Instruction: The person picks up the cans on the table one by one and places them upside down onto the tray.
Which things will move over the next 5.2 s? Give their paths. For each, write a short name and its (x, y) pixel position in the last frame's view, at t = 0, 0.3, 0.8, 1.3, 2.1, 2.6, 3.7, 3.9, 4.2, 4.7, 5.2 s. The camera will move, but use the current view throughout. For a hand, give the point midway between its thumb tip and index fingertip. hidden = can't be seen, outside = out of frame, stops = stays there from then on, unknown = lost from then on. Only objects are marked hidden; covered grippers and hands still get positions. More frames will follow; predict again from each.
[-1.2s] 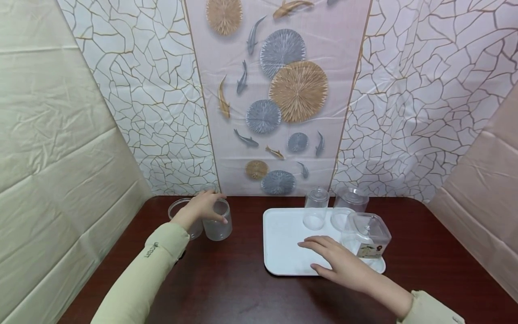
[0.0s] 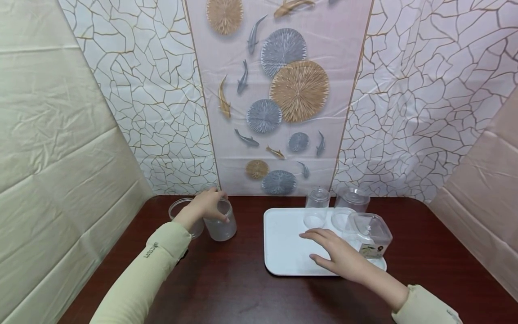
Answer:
wide clear plastic can: (220, 221) (224, 220) (233, 214) (242, 205) (258, 198) (268, 200) (288, 205) (290, 207) (292, 208) (294, 210) (298, 211)
left hand: (234, 209) (236, 209) (239, 204) (243, 196) (249, 190) (256, 192) (273, 197) (275, 199) (277, 201) (278, 205) (277, 210)
right hand: (309, 243) (309, 240) (308, 234) (309, 227) (306, 217) (309, 207) (315, 192) (313, 193) (311, 193) (313, 195) (317, 196)

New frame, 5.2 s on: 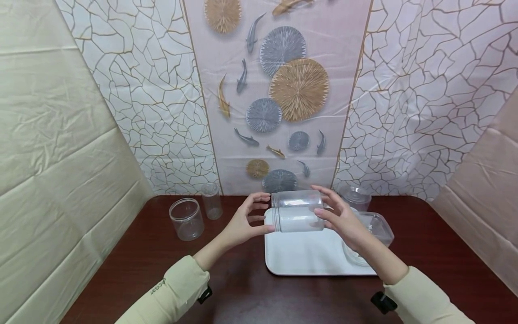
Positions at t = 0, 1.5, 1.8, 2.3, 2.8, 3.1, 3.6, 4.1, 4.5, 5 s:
wide clear plastic can: (298, 211) (304, 217) (305, 217) (306, 220) (309, 225) (310, 228) (314, 229) (317, 231) (319, 232) (321, 238)
left hand: (277, 210) (279, 245) stops
right hand: (317, 196) (319, 201) (317, 203) (315, 206) (312, 212) (312, 215) (315, 216) (316, 217) (318, 218) (317, 225)

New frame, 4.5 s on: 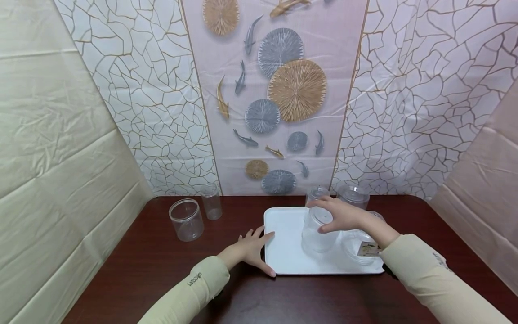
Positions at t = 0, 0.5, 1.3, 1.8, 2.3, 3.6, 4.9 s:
right hand: (317, 218) (316, 224) (315, 229) (315, 231) (317, 232) (314, 232) (314, 210)

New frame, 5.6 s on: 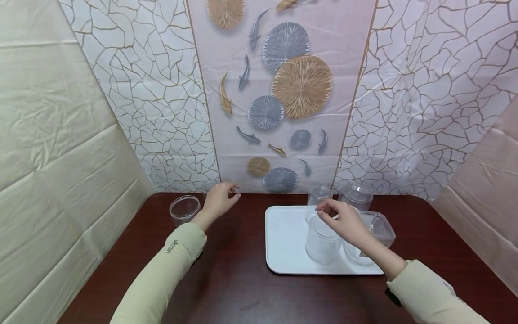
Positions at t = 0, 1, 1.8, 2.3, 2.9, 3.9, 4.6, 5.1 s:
slim clear plastic can: (213, 200) (213, 200) (214, 199) (214, 199) (216, 197) (227, 191) (241, 192) (260, 195)
left hand: (245, 191) (235, 184) (226, 187) (223, 187) (226, 191) (229, 184) (240, 188) (252, 191)
right hand: (322, 211) (313, 223) (308, 231) (309, 231) (308, 229) (309, 220) (313, 210) (312, 204)

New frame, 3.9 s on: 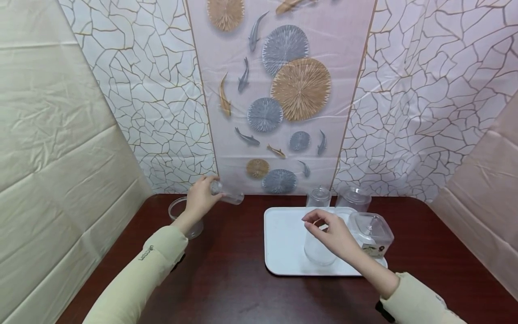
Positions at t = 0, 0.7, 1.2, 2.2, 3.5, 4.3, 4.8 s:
slim clear plastic can: (227, 193) (240, 193) (259, 196) (283, 204) (295, 210) stops
left hand: (228, 186) (239, 189) (251, 192) (270, 202) (277, 211) (277, 243) (275, 245)
right hand: (308, 221) (312, 212) (311, 206) (311, 199) stops

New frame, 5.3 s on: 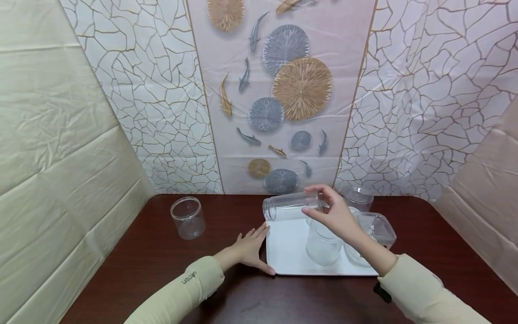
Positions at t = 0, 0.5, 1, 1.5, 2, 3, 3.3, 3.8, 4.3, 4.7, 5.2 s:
slim clear plastic can: (293, 206) (290, 201) (285, 197) (288, 195) (289, 199) (286, 207) stops
right hand: (308, 199) (300, 193) (292, 190) (291, 188) (287, 195) (284, 201) (283, 201) (282, 200) stops

